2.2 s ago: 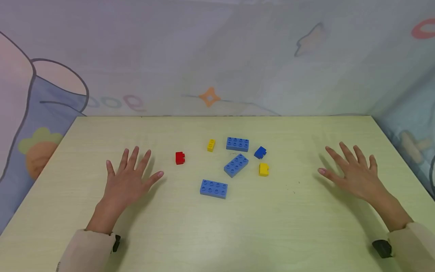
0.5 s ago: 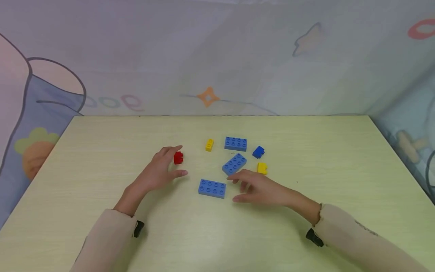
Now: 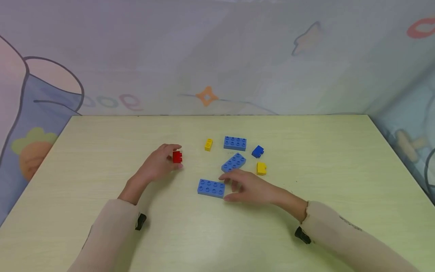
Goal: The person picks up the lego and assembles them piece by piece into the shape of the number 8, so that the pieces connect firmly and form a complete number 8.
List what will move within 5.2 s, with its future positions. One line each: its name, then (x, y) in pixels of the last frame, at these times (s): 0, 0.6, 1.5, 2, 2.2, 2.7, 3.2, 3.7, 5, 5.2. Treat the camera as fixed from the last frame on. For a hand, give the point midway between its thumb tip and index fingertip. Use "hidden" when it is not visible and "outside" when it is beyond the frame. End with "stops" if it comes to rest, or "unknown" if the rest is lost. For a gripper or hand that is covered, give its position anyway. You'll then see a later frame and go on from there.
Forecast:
small red brick: (177, 157) (177, 156) (176, 158) (183, 161) (190, 165) (206, 175) (208, 182) stops
left hand: (182, 155) (180, 156) (180, 158) (185, 160) (191, 164) (206, 172) (208, 180) (208, 183) stops

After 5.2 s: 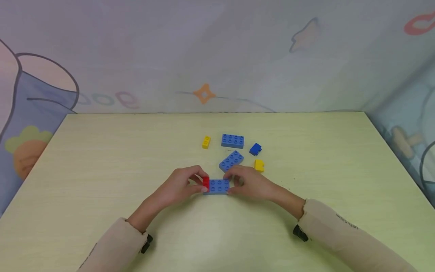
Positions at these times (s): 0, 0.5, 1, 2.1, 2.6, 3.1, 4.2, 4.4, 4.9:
small yellow brick: (259, 165) (259, 165) (259, 165) (259, 166) (261, 167) (249, 171) (229, 181) stops
right hand: (224, 184) (228, 178) (254, 162) (257, 165) (256, 166) (245, 170) (223, 182) stops

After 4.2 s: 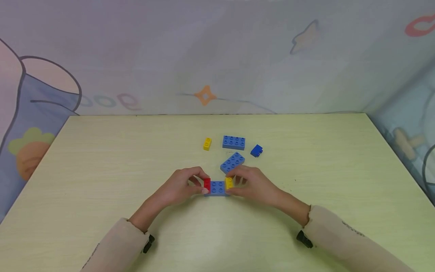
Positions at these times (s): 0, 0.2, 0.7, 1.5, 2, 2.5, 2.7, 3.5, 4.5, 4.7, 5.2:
long light blue brick: (232, 162) (232, 162) (232, 162) (232, 162) (232, 162) (232, 162) (232, 162) (233, 164) (235, 160) (232, 161) (221, 178)
right hand: (224, 183) (224, 183) (224, 183) (224, 183) (223, 183) (224, 183) (227, 180) (234, 159) (240, 162) (238, 163) (228, 178)

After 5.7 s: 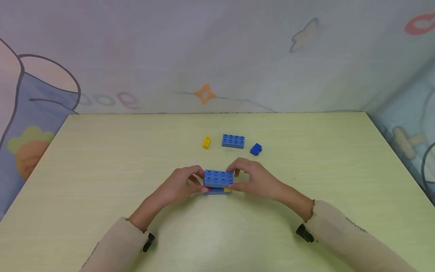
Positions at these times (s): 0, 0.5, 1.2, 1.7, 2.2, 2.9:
right hand: (225, 179) (225, 179) (223, 179) (224, 179) (225, 179) (231, 163)

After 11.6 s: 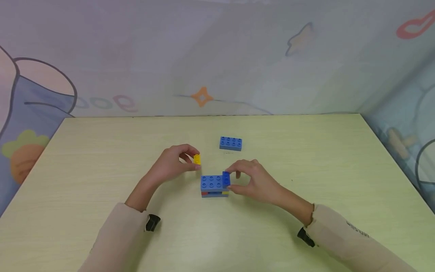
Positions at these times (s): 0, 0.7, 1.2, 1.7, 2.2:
small yellow brick: (197, 159) (203, 178) stops
left hand: (199, 160) (205, 177) stops

